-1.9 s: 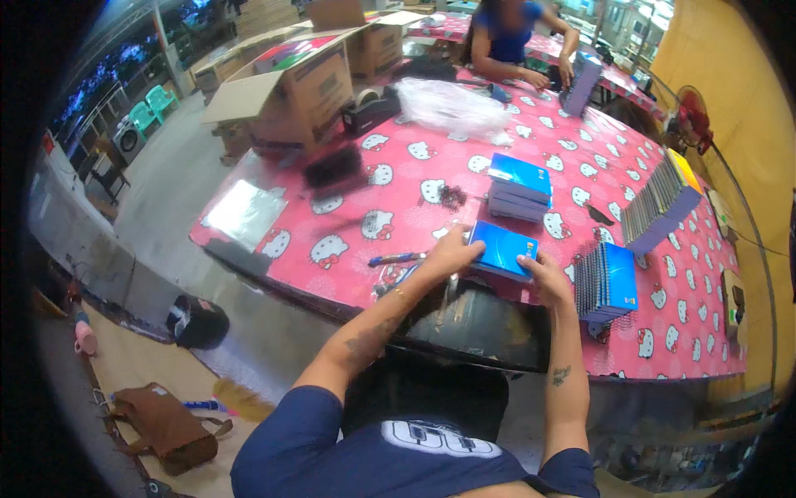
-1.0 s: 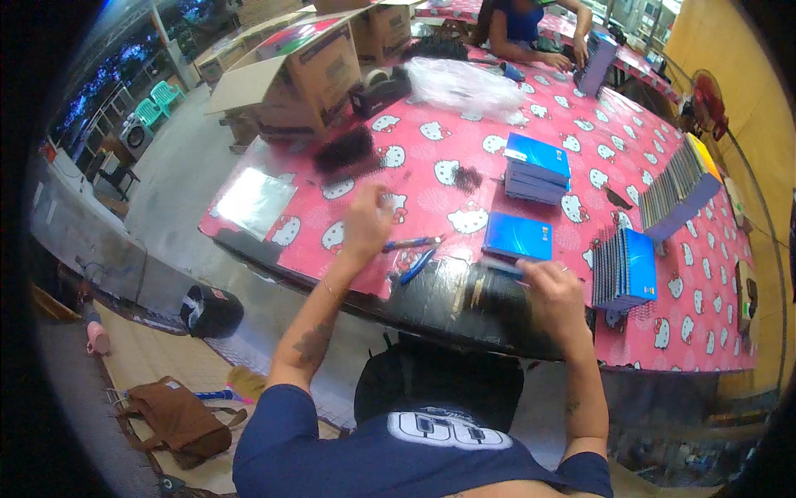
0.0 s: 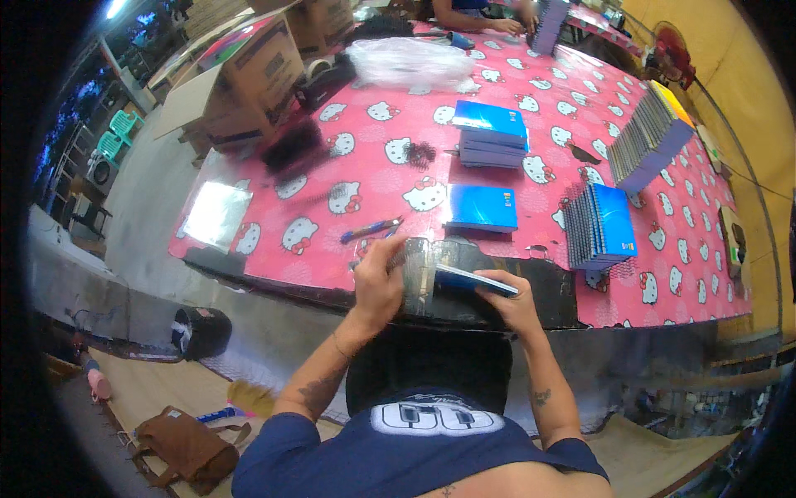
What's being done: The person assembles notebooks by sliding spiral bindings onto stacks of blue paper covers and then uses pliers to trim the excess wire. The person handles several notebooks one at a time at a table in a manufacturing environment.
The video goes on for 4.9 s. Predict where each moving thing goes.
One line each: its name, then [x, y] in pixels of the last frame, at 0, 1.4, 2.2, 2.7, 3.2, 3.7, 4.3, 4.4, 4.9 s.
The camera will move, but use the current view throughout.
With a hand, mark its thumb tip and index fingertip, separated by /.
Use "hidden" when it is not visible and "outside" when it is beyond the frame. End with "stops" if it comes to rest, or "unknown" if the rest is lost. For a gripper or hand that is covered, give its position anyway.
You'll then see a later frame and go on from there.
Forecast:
blue notebook: [474, 281] [475, 283] [482, 280] [477, 286] [499, 275] [481, 268] [485, 289] [485, 287] [492, 290]
black spiral binding coil: hidden [433, 264] [459, 253] [464, 264] [487, 251] [473, 254] hidden hidden hidden
left hand: [410, 256]/[414, 233] [443, 273]/[447, 255] [463, 293]/[450, 242] [459, 269]/[462, 251] [481, 314]/[476, 257] [479, 326]/[476, 275] [478, 291]/[478, 256] [482, 313]/[480, 263] [485, 286]/[493, 257]
right hand: [478, 290]/[475, 275] [478, 291]/[475, 276] [480, 285]/[481, 267] [484, 293]/[484, 274] [493, 283]/[496, 264] [484, 281]/[484, 262] [474, 295]/[472, 277] stops

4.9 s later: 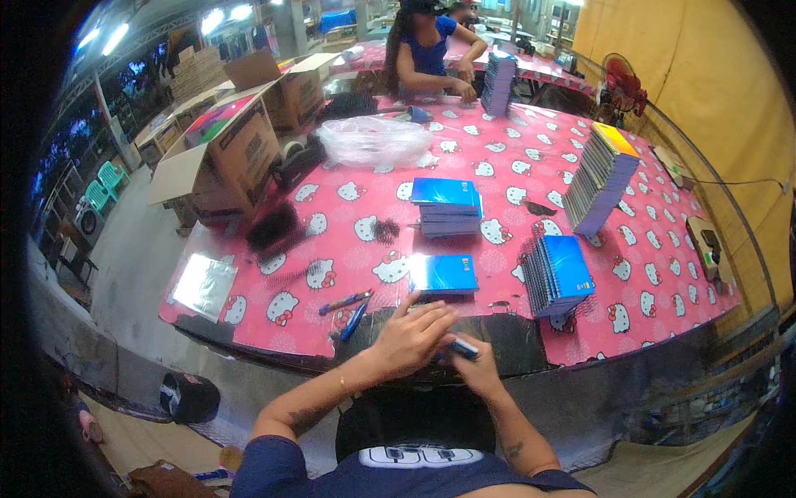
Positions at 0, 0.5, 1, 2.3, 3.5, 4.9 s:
blue-handled pliers: [351, 310] [351, 310] [351, 310] [351, 310] [351, 310] [430, 361]
left hand: [449, 343]/[453, 317] [441, 343]/[443, 326] [443, 340]/[441, 332] [458, 358]/[445, 311] [457, 346]/[459, 334] [421, 342]/[437, 352]
right hand: [444, 356]/[441, 338] [441, 351]/[440, 334] [456, 349]/[458, 336] [453, 342]/[454, 329] [453, 352]/[451, 339] [454, 332]/[457, 323]

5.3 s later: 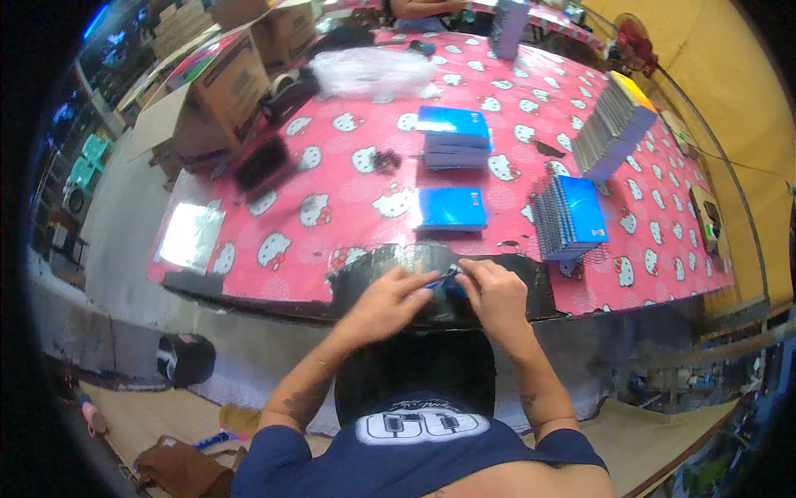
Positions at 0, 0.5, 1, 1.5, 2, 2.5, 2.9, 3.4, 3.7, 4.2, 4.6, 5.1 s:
blue notebook: [455, 283] [574, 202] [572, 206] [583, 206] stops
blue notebook: [451, 207] [451, 207] [458, 208] [467, 233] [470, 278] [464, 274] [462, 270] [453, 275] stops
blue-handled pliers: [435, 281] [371, 254] stops
black spiral binding coil: [455, 268] [559, 196] [552, 206] [567, 207] stops
left hand: [418, 295]/[425, 275] [534, 238]/[565, 208] [474, 212]/[478, 189] [441, 243]/[452, 231] [317, 215]/[307, 197] [359, 292]/[361, 285] [371, 338]/[370, 330] [376, 295]/[373, 280] [410, 271]/[412, 255] [410, 257]/[406, 252] [411, 263]/[407, 258] [419, 269]/[419, 253]
right hand: [463, 278]/[467, 266] [554, 241]/[565, 216] [595, 207]/[605, 202] [523, 251]/[538, 226] [478, 282]/[487, 269] [478, 281]/[477, 270] [477, 276]/[476, 263] [465, 284]/[464, 268] [467, 284]/[467, 270] stops

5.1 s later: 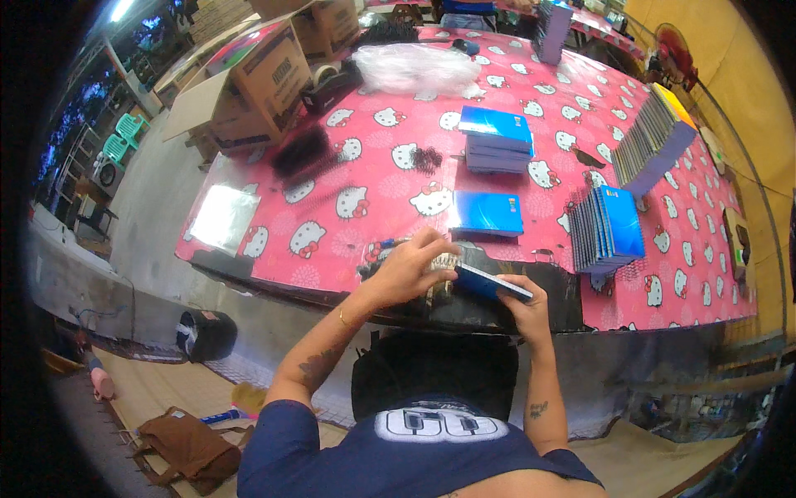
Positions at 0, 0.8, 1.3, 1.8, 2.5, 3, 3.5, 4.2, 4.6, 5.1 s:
blue notebook: [491, 284] [494, 294] [495, 295] [493, 299] [486, 277] [486, 277] [487, 276] [486, 272] [615, 201] [620, 220]
blue-handled pliers: [392, 248] [392, 248] [392, 248] [392, 248] [392, 248] [392, 248] [462, 296] [392, 245] stops
black spiral binding coil: [442, 263] hidden hidden hidden [491, 271] [487, 265] [487, 263] [486, 260] [546, 237] [603, 211]
left hand: [454, 270]/[456, 254] [485, 311]/[475, 257] [494, 304]/[487, 246] [497, 321]/[496, 269] [500, 336]/[493, 282] [464, 272]/[469, 247] [450, 285]/[464, 285] [406, 265]/[403, 234] [589, 207]/[603, 169] [617, 219]/[608, 197]
right hand: [498, 293]/[497, 280] [497, 294]/[499, 280] [492, 299]/[491, 281] [485, 308]/[484, 287] [487, 295]/[492, 277] [500, 281]/[500, 267] [498, 274]/[499, 261] [501, 279]/[501, 261] [660, 230]/[670, 214] [648, 216]/[634, 204]

